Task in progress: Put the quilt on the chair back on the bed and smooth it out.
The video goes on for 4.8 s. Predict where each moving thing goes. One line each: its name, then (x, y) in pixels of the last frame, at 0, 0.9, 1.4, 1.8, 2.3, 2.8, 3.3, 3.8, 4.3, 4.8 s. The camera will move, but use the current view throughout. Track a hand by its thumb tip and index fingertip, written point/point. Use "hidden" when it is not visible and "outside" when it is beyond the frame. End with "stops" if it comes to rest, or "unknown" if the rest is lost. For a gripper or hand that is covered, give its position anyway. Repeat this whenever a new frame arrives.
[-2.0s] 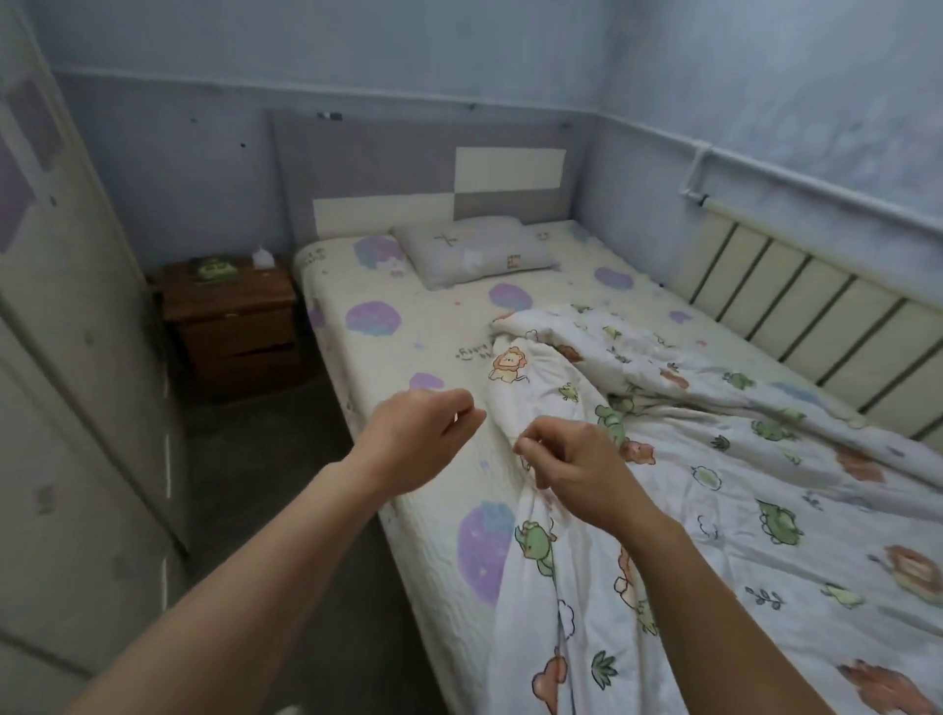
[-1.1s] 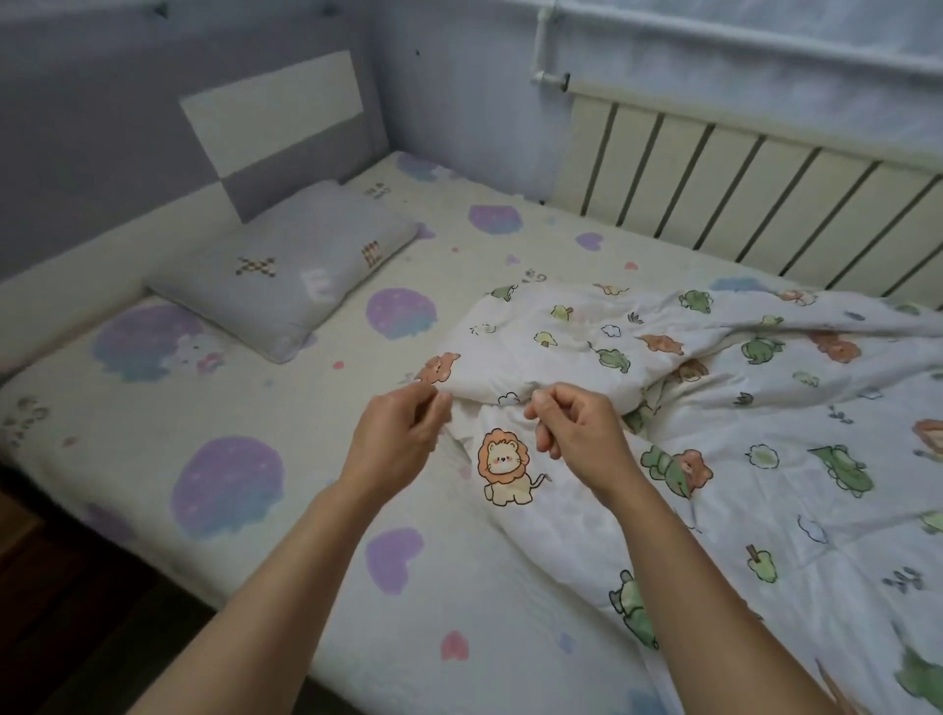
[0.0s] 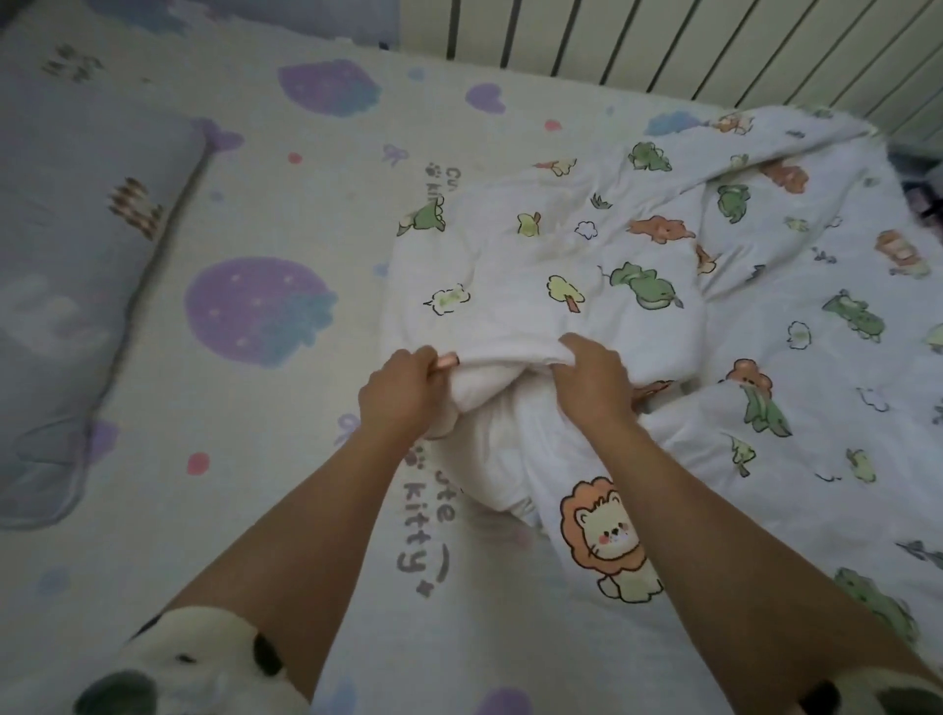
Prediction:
white quilt with cartoon animal print: (737, 354) (658, 303) (640, 271) (701, 340) (677, 348) (670, 371) (633, 339) (637, 312) (680, 312) (674, 330)
left hand: (440, 359)/(426, 374) (466, 397)/(473, 402) (214, 357)/(214, 357) (387, 384)/(366, 355) (334, 433)/(320, 444) (315, 436)/(300, 387) (368, 503)/(373, 483) (353, 401)/(336, 405) (448, 328)/(449, 276) (459, 342)/(469, 337)
right hand: (555, 357)/(556, 342) (507, 350)/(545, 269) (494, 156)/(493, 142) (497, 333)/(510, 324) (557, 304)/(559, 317) (486, 327)/(519, 284) (410, 271)/(416, 171) (470, 293)/(468, 298) (497, 297)/(520, 260) (458, 304)/(498, 266)

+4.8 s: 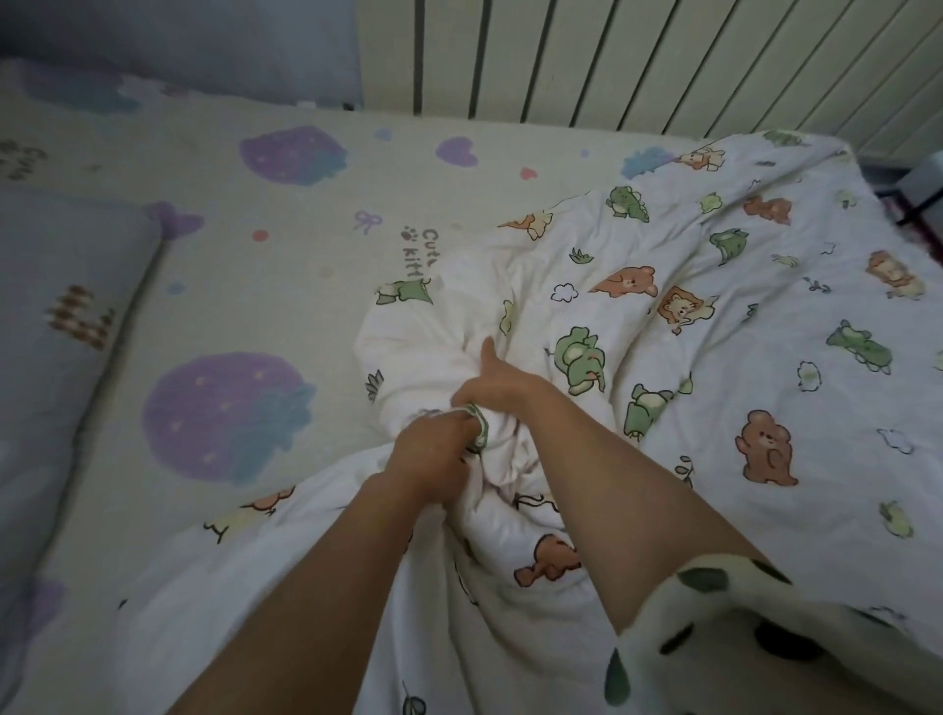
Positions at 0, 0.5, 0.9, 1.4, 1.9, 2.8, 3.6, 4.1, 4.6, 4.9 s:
white quilt with cartoon animal print: (693, 420) (721, 425) (726, 388) (632, 331) (616, 406) (579, 544) (590, 599) (618, 588) (648, 587) (677, 619)
left hand: (454, 451)/(464, 442) (432, 490)/(448, 447) (382, 411)/(366, 428) (257, 387)/(251, 390) (263, 486)/(219, 429) outside/(207, 692) outside/(186, 714) (298, 658)/(301, 599) (352, 648)/(355, 616) (221, 638)/(254, 582)
right hand: (448, 399)/(488, 346) (594, 380)/(580, 393) (542, 274)/(562, 259) (327, 233)/(329, 213) (324, 351)/(317, 319) outside/(277, 710) (432, 667)/(432, 662) (426, 691)/outside (496, 689)/(499, 683) outside

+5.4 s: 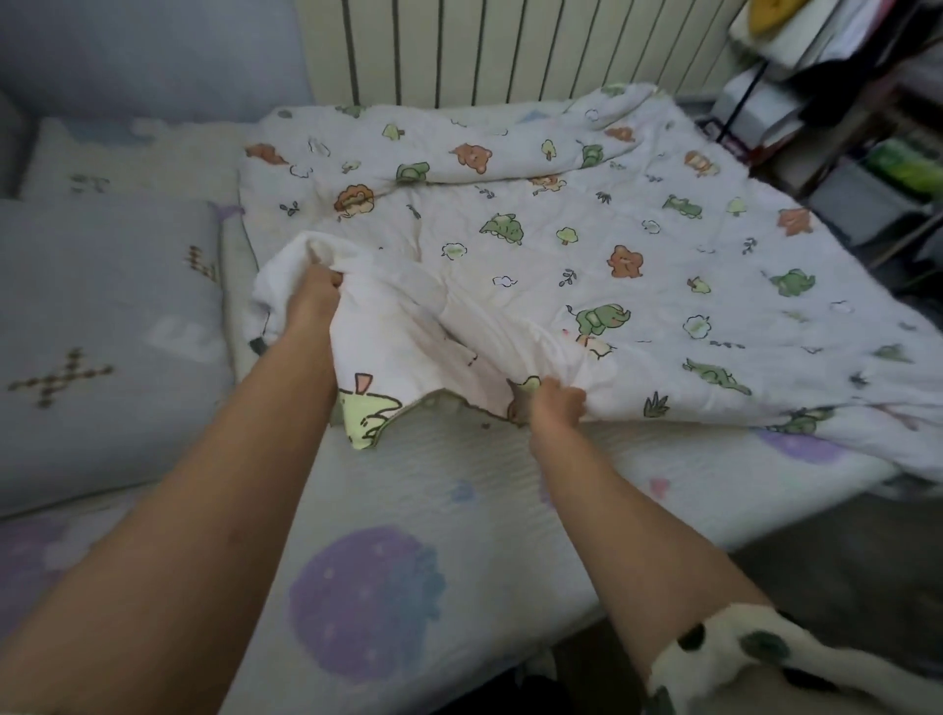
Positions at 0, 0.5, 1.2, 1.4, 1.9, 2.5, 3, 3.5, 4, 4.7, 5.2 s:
white quilt with cartoon animal print: (553, 273) (529, 282) (541, 335) (548, 348) (576, 359) (620, 373) (666, 377) (707, 401) (627, 339) (520, 343) (458, 347)
left hand: (329, 270)/(346, 282) (263, 371)/(268, 368) (301, 551)/(288, 521) (315, 620)/(292, 553) (493, 590)/(490, 545) (699, 532)/(682, 510) (745, 568)/(742, 545) (763, 575)/(761, 554) (637, 481)/(636, 458) (355, 550)/(340, 513) (314, 551)/(296, 547)
right hand: (555, 383)/(568, 395) (484, 421)/(495, 426) (583, 587)/(618, 559) (558, 687)/(588, 658) (627, 616)/(640, 585) (770, 487)/(764, 487) (826, 490)/(848, 460) (867, 558)/(871, 536) (680, 430)/(664, 405) (446, 458)/(434, 440) (327, 434)/(296, 429)

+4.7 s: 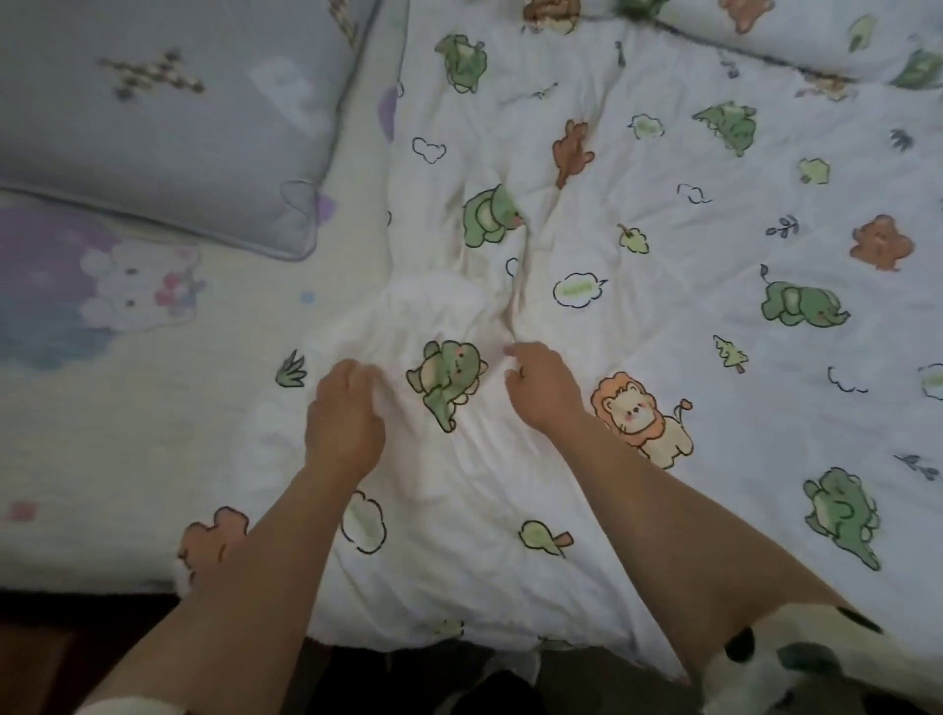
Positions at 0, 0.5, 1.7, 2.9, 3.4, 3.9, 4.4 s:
white quilt with cartoon animal print: (693, 273) (599, 243) (533, 199) (557, 204) (657, 250) stops
left hand: (364, 415)/(367, 367) (326, 392)/(311, 378) (223, 382)/(192, 384) (195, 348)/(195, 316) (309, 302)/(322, 280) (415, 288)/(424, 254) (430, 223)/(436, 193)
right hand: (514, 370)/(510, 343) (394, 274)/(365, 253) (274, 242)/(227, 191) (237, 250)/(220, 217) (385, 221)/(376, 190) (503, 251)/(499, 220) (492, 213)/(486, 176)

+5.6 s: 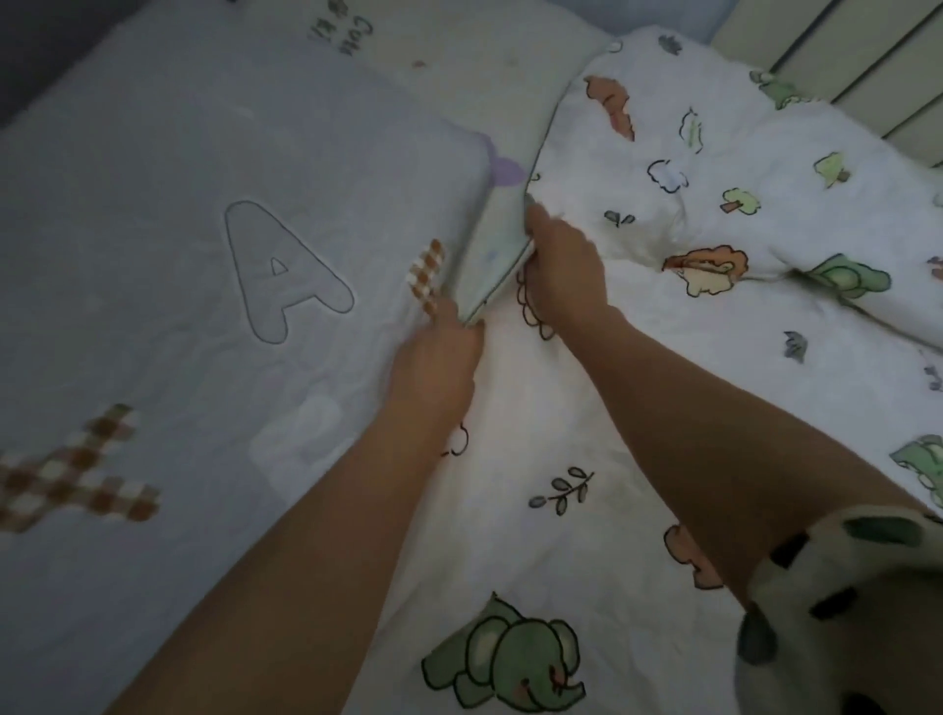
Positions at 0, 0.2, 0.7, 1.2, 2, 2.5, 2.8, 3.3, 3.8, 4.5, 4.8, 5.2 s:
white quilt with cartoon animal print: (751, 376) (725, 305) (711, 350) (748, 428) (712, 404) (714, 408) (708, 397) (729, 345) (652, 342) (655, 325) (647, 353) (624, 347)
left hand: (449, 348)/(474, 310) (399, 269)/(417, 234) (390, 299)/(412, 251) (464, 380)/(456, 331) (569, 275)/(566, 237) (567, 274)/(565, 237) (561, 277)/(563, 239) (556, 274)/(562, 234) (552, 276)/(554, 227) (547, 276)/(549, 231) (548, 275)/(550, 232) (579, 203)/(574, 181)
right hand: (543, 254)/(532, 221) (510, 162)/(501, 154) (481, 251)/(479, 189) (591, 355)/(592, 312) (601, 320)/(612, 286) (597, 326)/(607, 289) (596, 325)/(605, 290) (641, 203)/(632, 200) (570, 172)/(588, 122) (578, 96)/(572, 68) (584, 192)/(580, 163) (583, 192)/(582, 163)

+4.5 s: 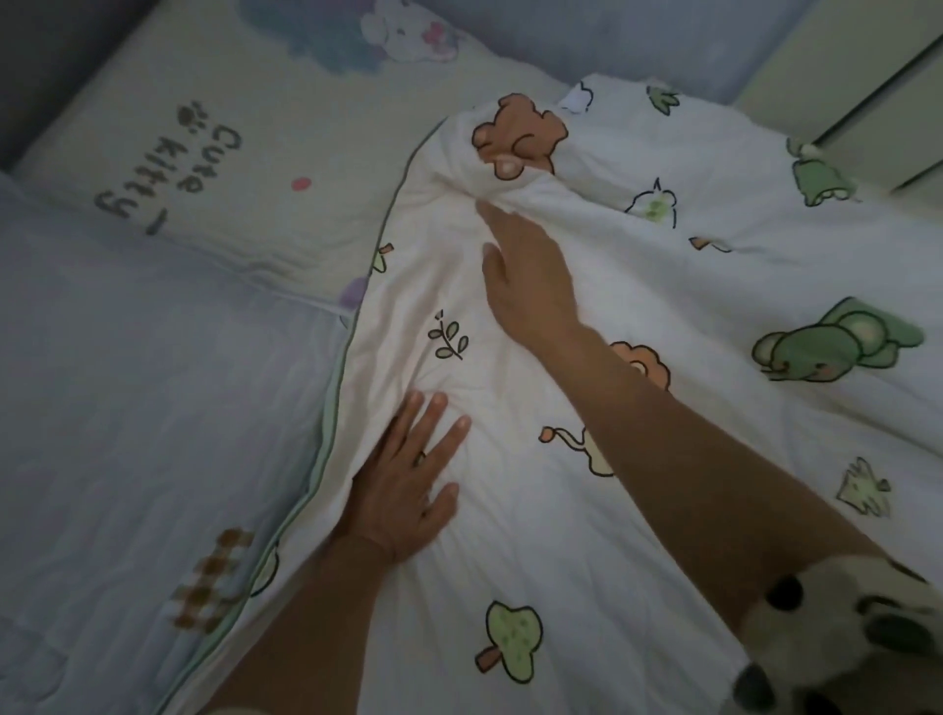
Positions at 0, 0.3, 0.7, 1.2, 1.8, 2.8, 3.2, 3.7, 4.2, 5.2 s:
white quilt with cartoon animal print: (619, 509) (615, 539) (591, 527) (670, 460) (638, 335) (654, 345) (653, 338) (653, 342) (655, 365) (714, 336)
left hand: (450, 478)/(458, 413) (450, 478)/(458, 415) (489, 391)/(492, 347) (500, 285)/(500, 240) (497, 278)/(500, 236) (498, 276)/(499, 235) (498, 277)/(502, 234) (497, 278)/(500, 236) (498, 275)/(501, 232) (639, 254)/(638, 211)
right hand: (491, 242)/(487, 197) (517, 347)/(517, 303) (517, 346)/(520, 301) (516, 338)/(525, 297) (613, 134)/(620, 121) (515, 216)/(513, 178) (587, 161)/(595, 126) (654, 196)/(672, 162) (664, 259)/(677, 224) (854, 121)/(862, 94)

